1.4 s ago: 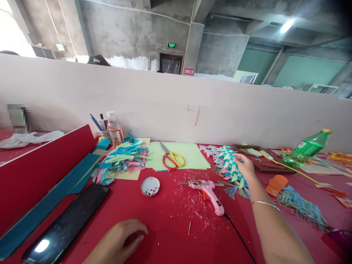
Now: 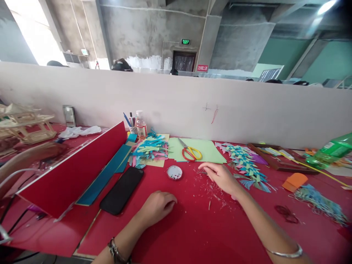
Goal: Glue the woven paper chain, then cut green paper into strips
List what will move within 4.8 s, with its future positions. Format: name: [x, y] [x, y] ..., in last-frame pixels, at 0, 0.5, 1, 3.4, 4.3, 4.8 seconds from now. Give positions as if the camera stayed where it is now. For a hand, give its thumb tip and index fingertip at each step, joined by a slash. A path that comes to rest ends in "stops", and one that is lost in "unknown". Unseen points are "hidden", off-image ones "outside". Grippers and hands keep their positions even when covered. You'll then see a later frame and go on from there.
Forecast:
left hand: [172, 203]/[176, 205] [141, 177]/[144, 175] [118, 170]/[114, 166] [200, 208]/[205, 204] [194, 160]/[193, 156] [191, 150]/[192, 150]
right hand: [205, 168]/[198, 169] [179, 184]/[177, 187] [179, 190]/[177, 194] [208, 151]/[210, 149] [212, 149]/[214, 148] [218, 139]/[220, 139]

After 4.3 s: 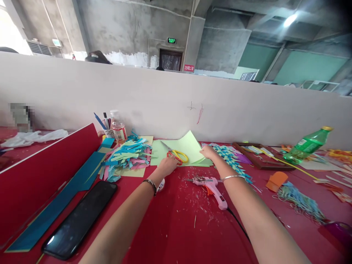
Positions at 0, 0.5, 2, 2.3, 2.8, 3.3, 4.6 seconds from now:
red and yellow scissors: [174, 153] [172, 150] hidden [87, 218] [129, 220] [132, 221] [133, 220]
light green paper sheet: [184, 149] [186, 148] outside [127, 257] [129, 246] stops
left hand: [179, 166]/[178, 161] [174, 156]/[176, 156] unknown
right hand: [199, 152]/[200, 150] [205, 141]/[206, 141] outside outside [175, 167]/[173, 159] [176, 165]/[175, 160] [181, 147]/[182, 143]

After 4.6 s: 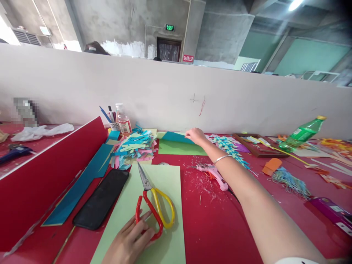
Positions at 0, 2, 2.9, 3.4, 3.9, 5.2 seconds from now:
red and yellow scissors: [151, 196] hidden [191, 131] [183, 139] [183, 142] [188, 152]
light green paper sheet: [146, 216] [146, 216] [146, 216] [146, 216] [146, 216] [128, 246]
teal paper sheet: [176, 137] [146, 208] [147, 207] [147, 205] [148, 203] [148, 193]
right hand: [185, 138]/[185, 134] [180, 222]/[171, 220] [190, 137]/[189, 131] [184, 144]/[183, 140] [184, 142]/[184, 141] [206, 233]/[209, 238]

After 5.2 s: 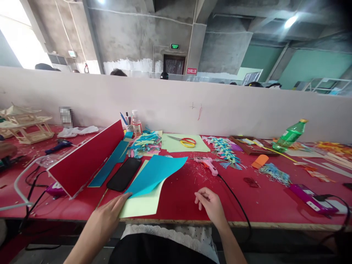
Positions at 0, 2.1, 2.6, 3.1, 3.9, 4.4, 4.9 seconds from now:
light green paper sheet: [143, 201] hidden hidden [165, 206] [168, 197] [169, 195] [168, 192]
teal paper sheet: [156, 173] [190, 140] [184, 142] stops
right hand: [195, 191]/[198, 197] [204, 130]/[205, 130] [197, 135]/[195, 131] [215, 183]/[211, 183] [206, 201]/[202, 201] [201, 190]/[202, 191] [201, 189]/[201, 188]

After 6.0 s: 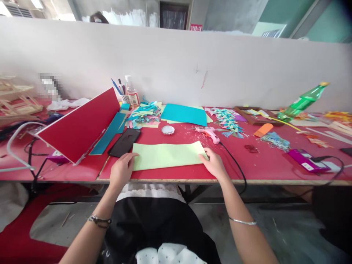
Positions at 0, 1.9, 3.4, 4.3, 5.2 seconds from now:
light green paper sheet: [168, 155] [170, 157] [173, 146] [172, 139] [174, 144]
right hand: [200, 155]/[200, 153] [214, 150]/[218, 143] [175, 137]/[175, 133] [168, 127]/[171, 134] [170, 133]/[173, 138]

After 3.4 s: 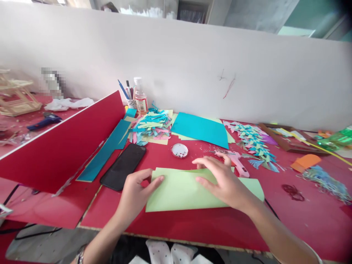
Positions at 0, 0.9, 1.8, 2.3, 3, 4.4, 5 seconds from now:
light green paper sheet: [193, 191] [196, 192] [196, 194] [191, 199] [191, 196] [183, 197] [182, 199]
left hand: [161, 176]/[154, 188] [169, 172]/[151, 189] [164, 172]/[161, 178] [171, 172]/[172, 169] [162, 172]/[150, 189] [180, 181]/[172, 186] [172, 179]/[171, 181]
right hand: [196, 175]/[195, 167] [191, 168]/[193, 177] [191, 174]/[194, 180] [192, 174]/[193, 182] [192, 175]/[193, 179] [194, 179]/[198, 186] [191, 177]/[195, 181]

